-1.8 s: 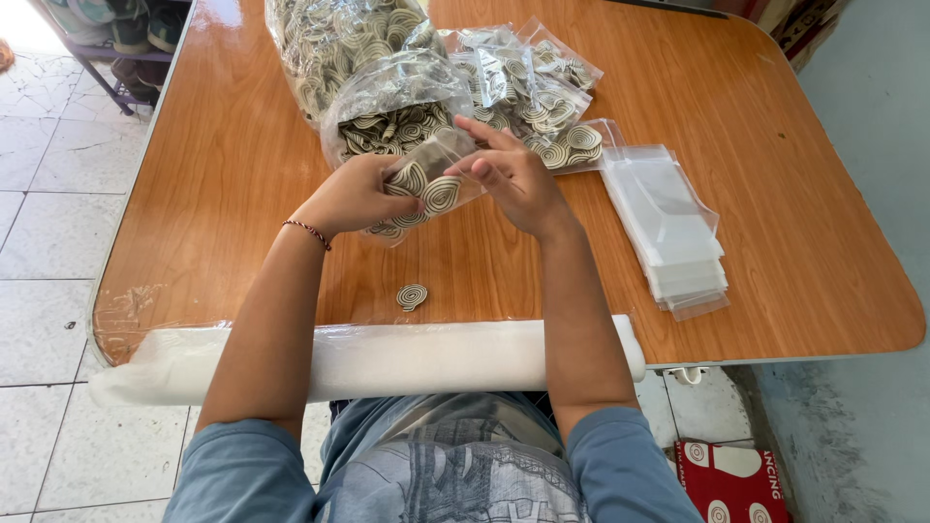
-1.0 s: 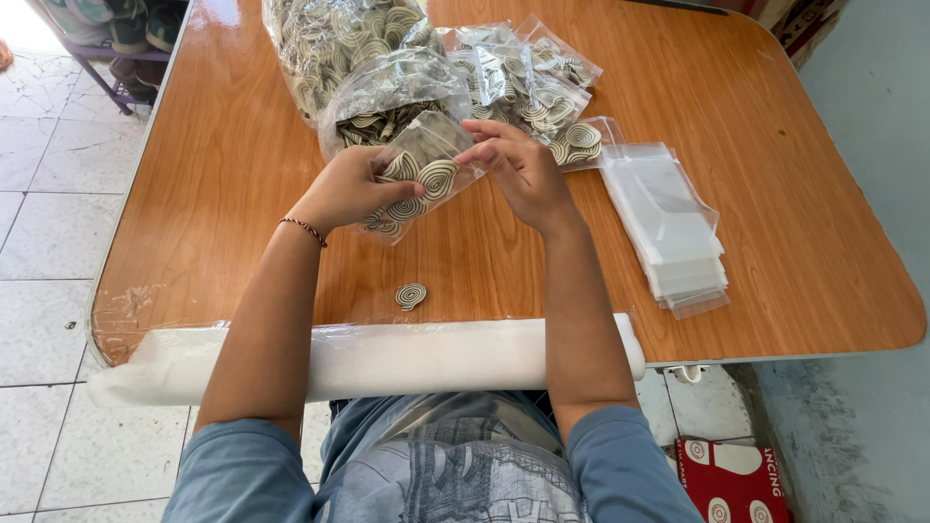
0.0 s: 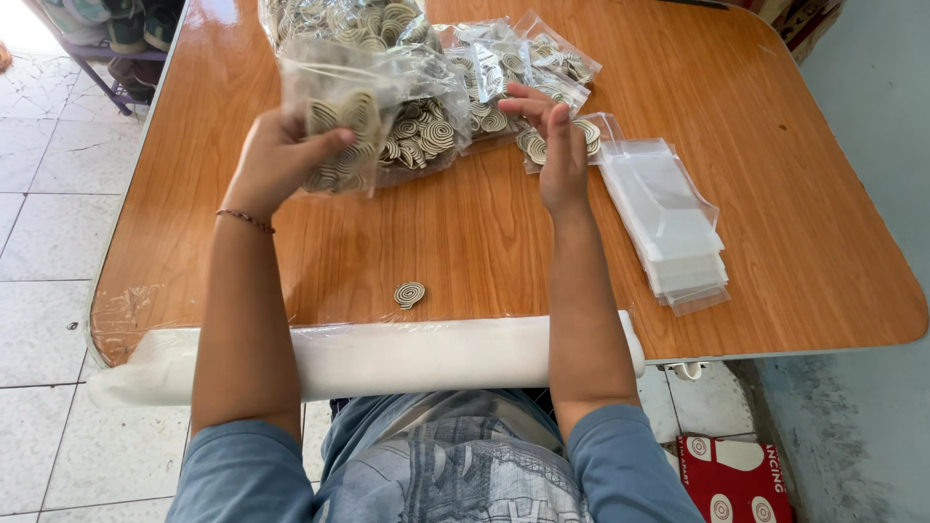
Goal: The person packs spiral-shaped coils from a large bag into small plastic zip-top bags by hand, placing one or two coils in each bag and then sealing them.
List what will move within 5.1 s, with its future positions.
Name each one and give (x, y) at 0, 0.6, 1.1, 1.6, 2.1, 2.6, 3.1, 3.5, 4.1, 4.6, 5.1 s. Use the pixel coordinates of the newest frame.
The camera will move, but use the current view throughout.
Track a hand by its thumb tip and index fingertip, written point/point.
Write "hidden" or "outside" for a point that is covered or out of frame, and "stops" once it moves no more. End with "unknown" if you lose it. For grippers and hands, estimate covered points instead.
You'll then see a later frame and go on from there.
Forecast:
small zip bag of spiral coils: (339, 121) (292, 96) (288, 91) (295, 95) (340, 120) stops
left hand: (352, 139)/(349, 135) (307, 104)/(309, 102) (304, 101)/(302, 100) (311, 104)/(312, 100) (361, 132)/(345, 122) (369, 138)/(354, 126) stops
right hand: (565, 106)/(502, 106) (415, 179)/(428, 139) (407, 177)/(418, 143) (429, 173)/(433, 141) (403, 190)/(403, 156) (422, 190)/(416, 151) (423, 190)/(424, 147) (426, 188)/(427, 151) (429, 193)/(410, 174) (430, 194)/(408, 171) (431, 185)/(423, 162)

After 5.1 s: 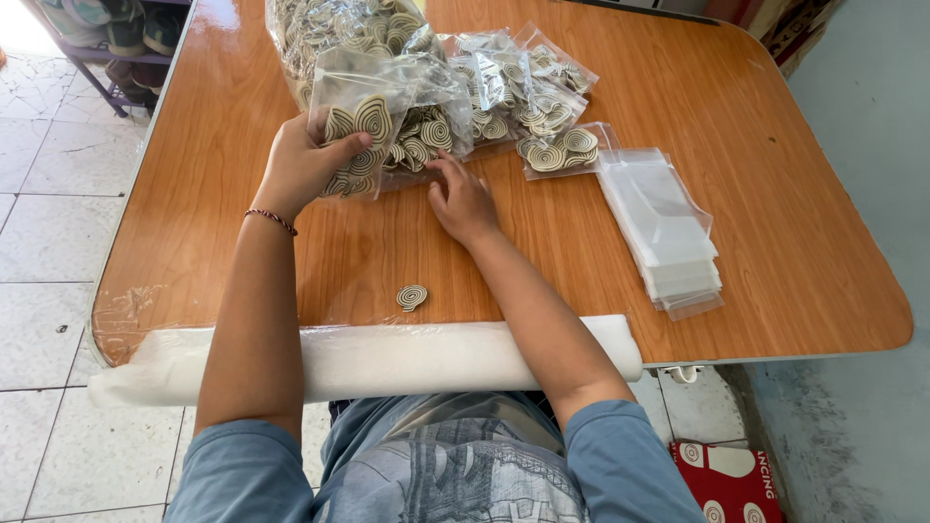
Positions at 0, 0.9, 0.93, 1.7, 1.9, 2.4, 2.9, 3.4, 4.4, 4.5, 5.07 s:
small zip bag of spiral coils: (355, 126) (356, 129) (356, 129) (362, 130) (362, 131) (364, 134) (390, 165) (404, 170) (413, 184) stops
striped spiral coil: hidden hidden hidden hidden hidden (430, 142) (475, 132) (476, 128) (437, 155) (432, 156) (426, 164)
left hand: (373, 145)/(358, 133) (371, 144)/(358, 134) (371, 145)/(357, 134) (374, 151)/(359, 138) (373, 152)/(358, 140) (374, 155)/(360, 143) (399, 188)/(387, 168) (405, 197)/(389, 176) (416, 207)/(400, 187) (419, 208)/(401, 188) (423, 200)/(401, 185)
right hand: (435, 189)/(427, 166) (441, 188)/(431, 166) (440, 188)/(431, 166) (446, 180)/(443, 151) (446, 172)/(442, 148) (445, 162)/(447, 149) (491, 129)/(495, 124) (490, 133)/(495, 127) (464, 153)/(467, 144) (462, 156)/(460, 147) (454, 163)/(461, 152)

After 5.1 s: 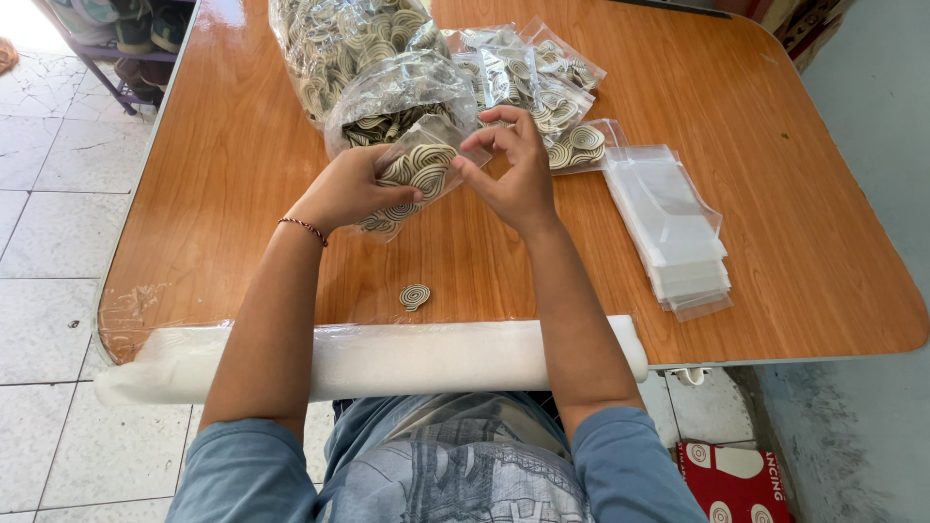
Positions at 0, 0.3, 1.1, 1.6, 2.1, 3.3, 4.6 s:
left hand: (426, 197)/(404, 182) (428, 204)/(412, 188) (433, 209)/(422, 191) (429, 213)/(425, 194) (429, 217)/(424, 201) (417, 138)/(418, 131) (424, 141)/(423, 128)
right hand: (457, 160)/(464, 149) (448, 170)/(439, 153) (441, 166)/(434, 144) (442, 165)/(437, 144) (437, 176)/(432, 152) (462, 153)/(465, 147) (472, 140)/(473, 138)

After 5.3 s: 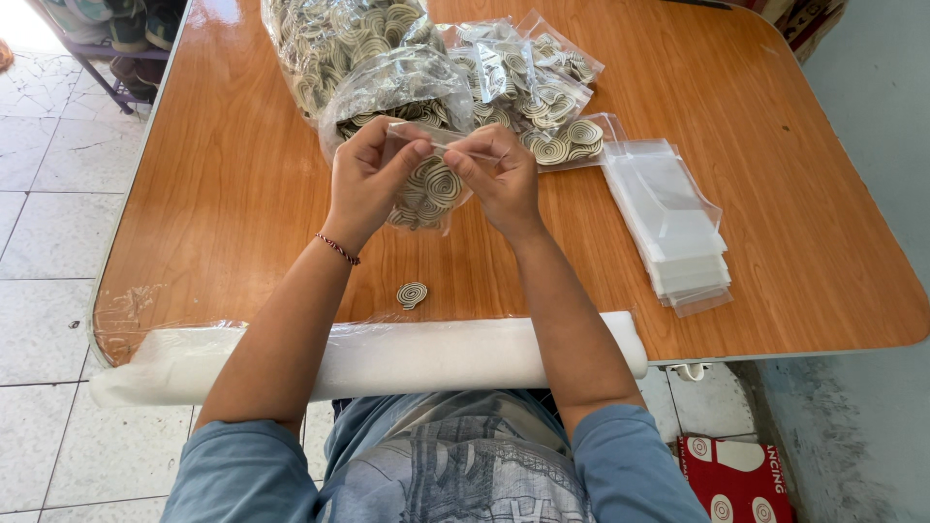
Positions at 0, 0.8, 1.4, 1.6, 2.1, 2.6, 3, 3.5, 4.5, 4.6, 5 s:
small zip bag of spiral coils: (427, 177) (438, 189) (444, 196) (446, 196) (378, 147) (487, 79) (577, 101) (581, 49) stops
empty clear zip bag: (658, 199) (658, 199) (658, 199) (658, 199) (658, 199) (658, 199) (658, 199) (658, 199) (655, 195) (654, 192) (618, 102)
left hand: (429, 146)/(425, 142) (442, 159)/(438, 147) (411, 137)/(441, 127) (413, 136)/(442, 126) (306, 92)/(336, 74) (337, 97)/(314, 72) (327, 97)/(316, 75) (338, 102)/(321, 77) (335, 102)/(321, 78) (336, 103)/(322, 79) (344, 105)/(336, 73)
right hand: (448, 155)/(453, 149) (447, 155)/(449, 150) (487, 134)/(466, 144) (488, 135)/(465, 144) (419, 194)/(412, 189) (515, 124)/(510, 112) (593, 125)/(585, 125) (586, 132)/(602, 115) (604, 160)/(602, 158) (598, 165)/(599, 166) (620, 100)/(619, 103)

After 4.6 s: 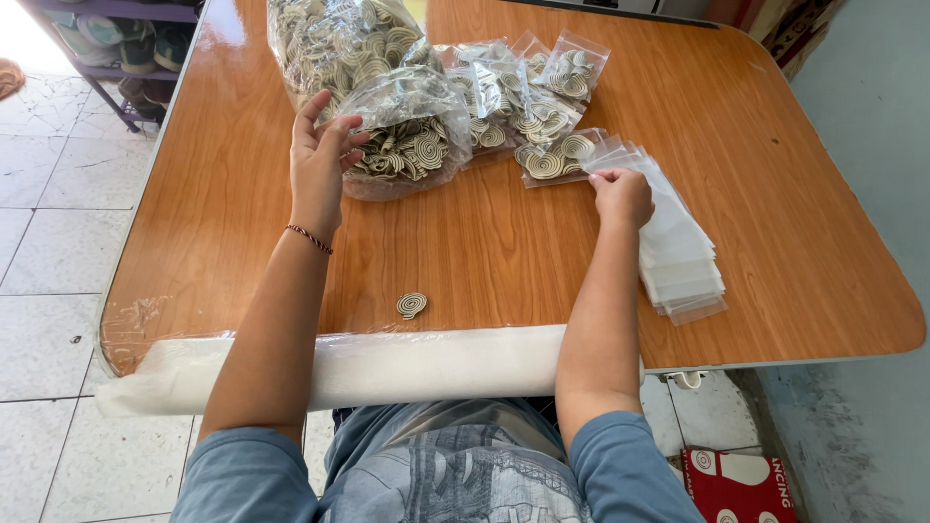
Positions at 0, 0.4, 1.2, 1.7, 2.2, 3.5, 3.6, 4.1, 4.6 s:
empty clear zip bag: (647, 203) (608, 119) (450, 136) (443, 110) (427, 114) (443, 115) (443, 112) (454, 108) (469, 99)
left hand: (341, 120)/(328, 98) (349, 122)/(341, 92) (394, 139)/(396, 134) (440, 167)/(424, 161) (443, 175)/(425, 170) (435, 183)/(423, 185) (435, 181)/(423, 183) (435, 183)/(431, 183) (436, 182)/(432, 182)
right hand: (594, 178)/(595, 179) (612, 116)/(612, 119) (520, 128)/(525, 110) (429, 182)/(427, 159) (446, 172)/(434, 165) (445, 176)/(441, 176) stops

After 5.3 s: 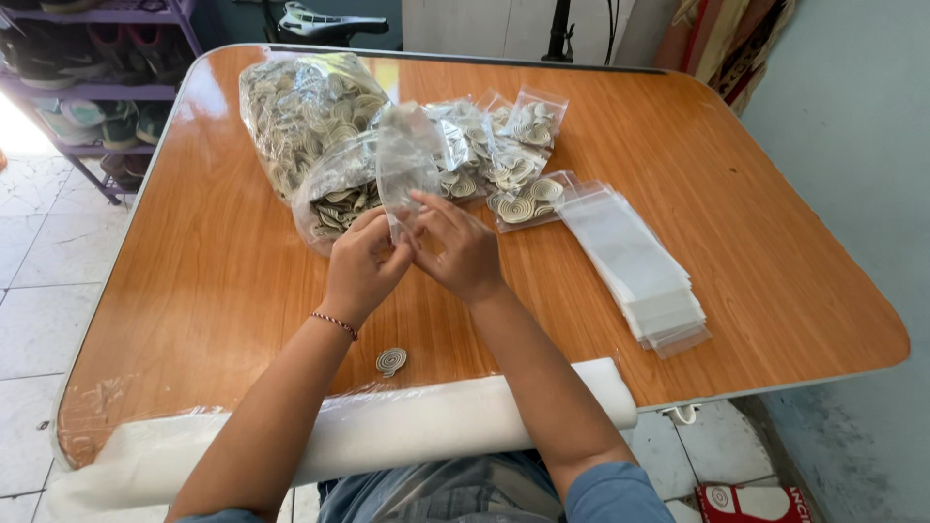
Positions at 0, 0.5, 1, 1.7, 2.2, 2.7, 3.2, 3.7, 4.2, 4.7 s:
empty clear zip bag: (407, 170) (419, 172) (409, 181) (351, 155) (357, 164) (418, 157) (420, 210) (419, 197) (408, 195) (415, 184)
left hand: (407, 238)/(388, 247) (406, 239)/(385, 186) (398, 236)/(391, 194) (381, 215)/(336, 168) (394, 227)/(345, 177) (412, 235)/(367, 175) (366, 207)/(358, 176) (353, 201)/(334, 175) (358, 211)/(348, 197) (396, 230)/(393, 208)
right hand: (409, 234)/(421, 238) (407, 235)/(425, 249) (416, 236)/(433, 252) (386, 259)/(372, 222) (370, 271)/(379, 212) (442, 212)/(448, 176) (487, 201)/(473, 209) (479, 196)/(466, 203) (474, 198)/(468, 191) (409, 226)/(408, 218)

